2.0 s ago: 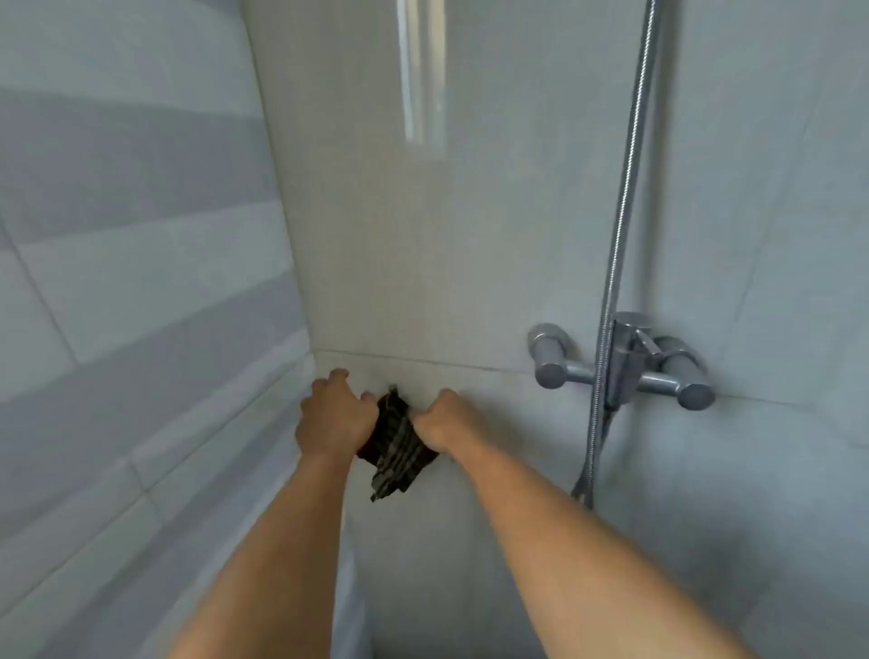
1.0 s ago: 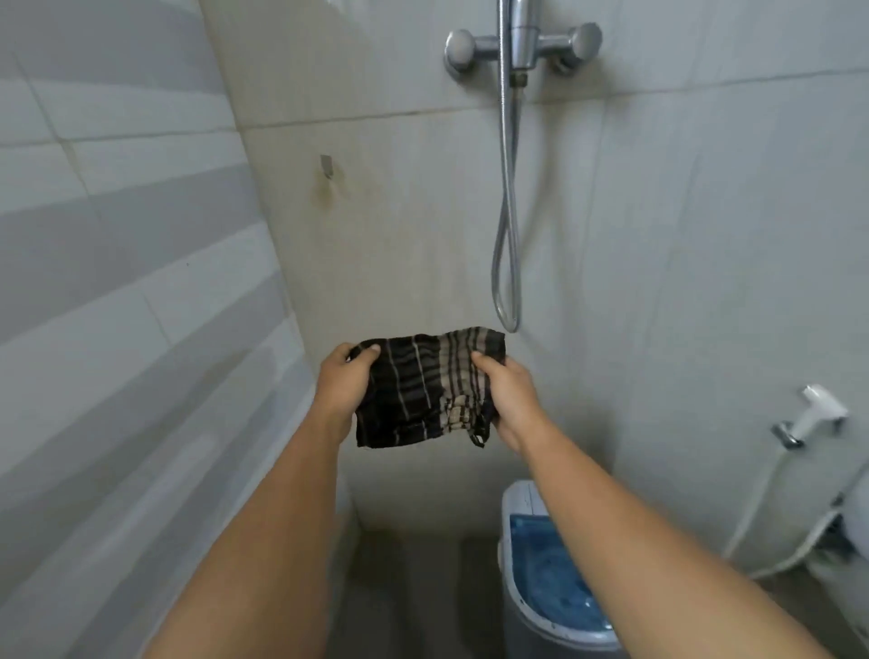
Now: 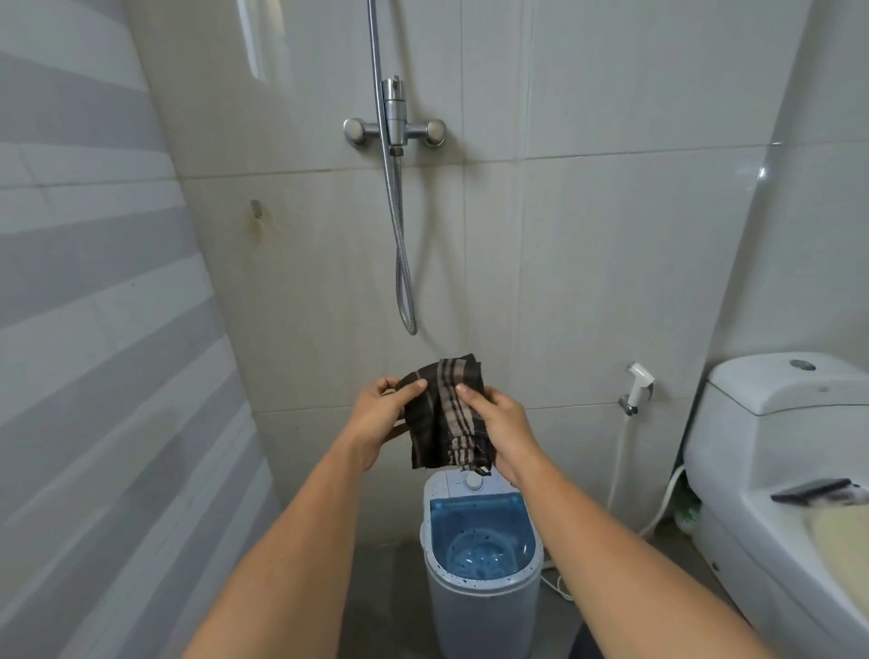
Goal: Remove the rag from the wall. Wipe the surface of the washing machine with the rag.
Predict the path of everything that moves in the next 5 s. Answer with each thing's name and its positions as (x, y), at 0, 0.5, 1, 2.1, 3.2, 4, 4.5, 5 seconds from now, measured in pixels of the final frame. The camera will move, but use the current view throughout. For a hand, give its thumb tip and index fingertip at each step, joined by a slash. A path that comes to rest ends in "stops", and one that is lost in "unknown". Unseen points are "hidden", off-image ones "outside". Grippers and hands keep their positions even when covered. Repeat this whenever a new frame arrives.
dark plaid rag: (445, 413) (443, 432) (444, 420) (489, 528) (433, 477) (423, 491) (430, 490) (446, 484)
left hand: (425, 384)/(414, 392) (417, 402)/(434, 427) (432, 377)/(446, 389) (430, 474)/(424, 502) (423, 539)/(429, 540) stops
right hand: (457, 390)/(455, 394) (443, 406)/(435, 403) (436, 406)/(455, 397) (485, 525)/(481, 520) (448, 497)/(433, 479) (438, 507)/(430, 499) (437, 506)/(430, 496) (448, 498)/(447, 486)

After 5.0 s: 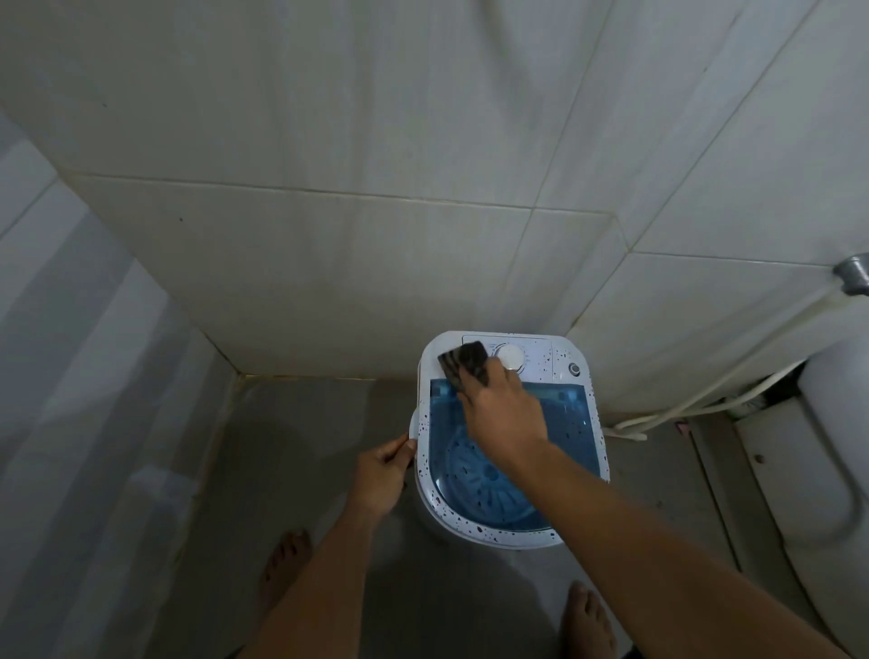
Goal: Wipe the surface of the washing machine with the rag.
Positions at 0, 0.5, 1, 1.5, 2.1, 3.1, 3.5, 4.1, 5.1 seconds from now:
dark plaid rag: (464, 364) (476, 332) (483, 381) (570, 319) (576, 350) (549, 327) (481, 321) (582, 364) (596, 374)
right hand: (465, 392)/(464, 365) (491, 368)/(488, 355) (488, 417)/(487, 399) (571, 333)/(574, 326) (568, 370)/(568, 361) (557, 362)/(548, 327) (507, 345)/(481, 316) (610, 385)/(578, 355) (590, 383)/(589, 362)

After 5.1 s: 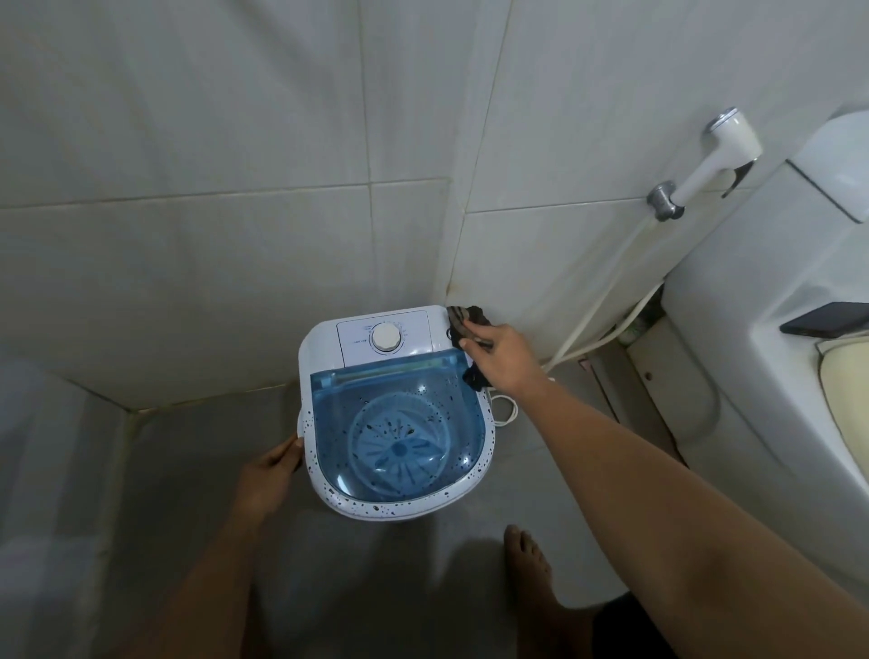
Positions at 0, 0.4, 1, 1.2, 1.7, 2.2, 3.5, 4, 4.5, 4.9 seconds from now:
dark plaid rag: (470, 334) (484, 375) (474, 350) (483, 376) (498, 433) (500, 456) (426, 519) (423, 510) (325, 508) (292, 385)
left hand: (304, 441)/(303, 436) (303, 441)/(303, 437) (303, 442)/(304, 438) (302, 442)/(303, 437) (304, 442)/(313, 435) (305, 440)/(315, 437) (304, 440)/(310, 436) (300, 441)/(308, 433) (298, 441)/(315, 437) (224, 424)/(294, 435)
right hand: (464, 344)/(464, 325) (487, 388)/(478, 354) (471, 375)/(468, 348) (476, 390)/(476, 371) (484, 452)/(495, 426) (491, 465)/(505, 437) (426, 560)/(428, 515) (447, 550)/(431, 504) (367, 538)/(323, 519) (319, 393)/(286, 368)

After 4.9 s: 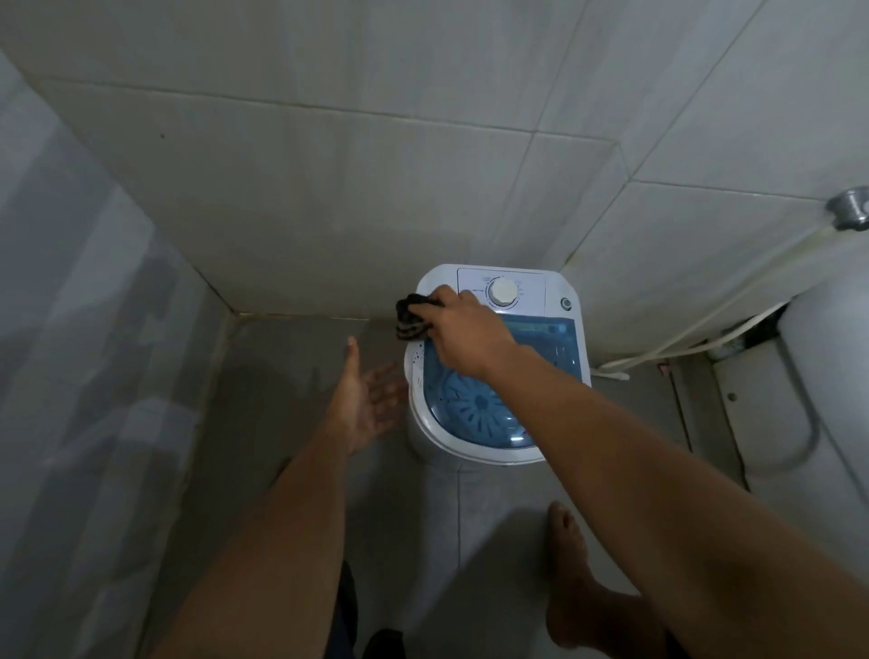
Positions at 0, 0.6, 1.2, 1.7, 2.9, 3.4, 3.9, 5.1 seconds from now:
dark plaid rag: (414, 317) (428, 284) (391, 388) (424, 268) (426, 264) (404, 433) (402, 351) (516, 324)
left hand: (353, 337)/(400, 364) (354, 339)/(417, 366) (332, 338)/(412, 363) (338, 334)/(405, 361) (397, 390)/(413, 377) (392, 396)/(399, 381) (375, 381)/(389, 375) (407, 368)/(416, 368)
right hand: (438, 330)/(411, 300) (444, 291)/(428, 261) (417, 409)/(393, 389) (444, 278)/(424, 251) (451, 279)/(434, 244) (432, 450)/(394, 437) (427, 360)/(396, 345) (535, 341)/(527, 311)

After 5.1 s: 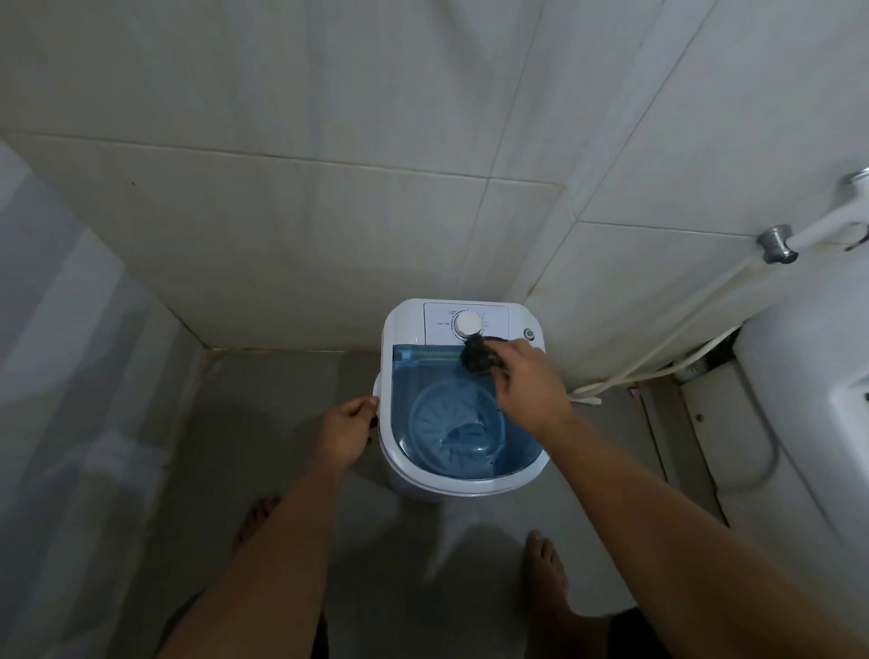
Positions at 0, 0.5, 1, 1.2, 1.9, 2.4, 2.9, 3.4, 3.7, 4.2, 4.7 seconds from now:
dark plaid rag: (479, 355) (475, 358) (429, 406) (527, 357) (540, 429) (482, 435) (516, 477) (468, 411) (421, 461) (538, 489) (531, 495)
right hand: (497, 372)/(489, 342) (496, 376)/(482, 344) (453, 420)/(437, 387) (541, 377)/(540, 347) (541, 454)/(549, 423) (486, 464)/(496, 425) (506, 506)/(518, 475) (472, 439)/(487, 393) (443, 490)/(431, 449) (536, 480)/(539, 477) (534, 484)/(541, 472)

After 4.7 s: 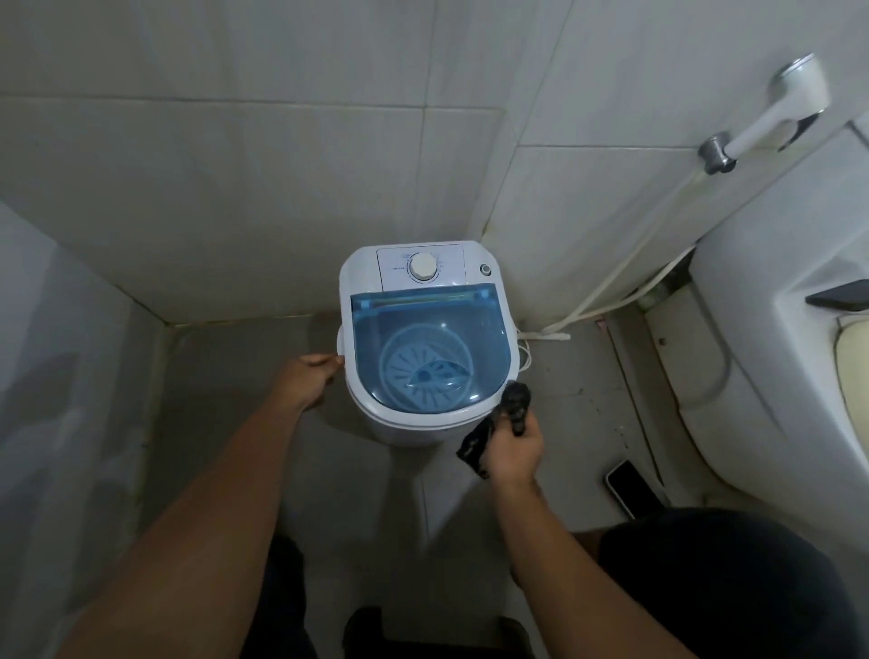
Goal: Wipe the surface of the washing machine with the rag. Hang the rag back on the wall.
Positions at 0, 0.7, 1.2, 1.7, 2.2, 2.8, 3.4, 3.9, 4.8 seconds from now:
dark plaid rag: (498, 424) (376, 423) (374, 407) (409, 388) (338, 279) (362, 466) (496, 383) hidden hidden
left hand: (343, 356)/(342, 357) (343, 359)/(341, 359) (344, 359)/(341, 361) (335, 369)/(347, 364) (314, 375)/(347, 368) (304, 357)/(332, 371) (443, 352)/(424, 345) unknown
right hand: (500, 414)/(506, 402) (408, 446)/(389, 403) (396, 440)/(379, 398) (430, 419)/(409, 378) (371, 292)/(341, 260) (392, 471)/(358, 457) (508, 320)/(486, 324) unknown

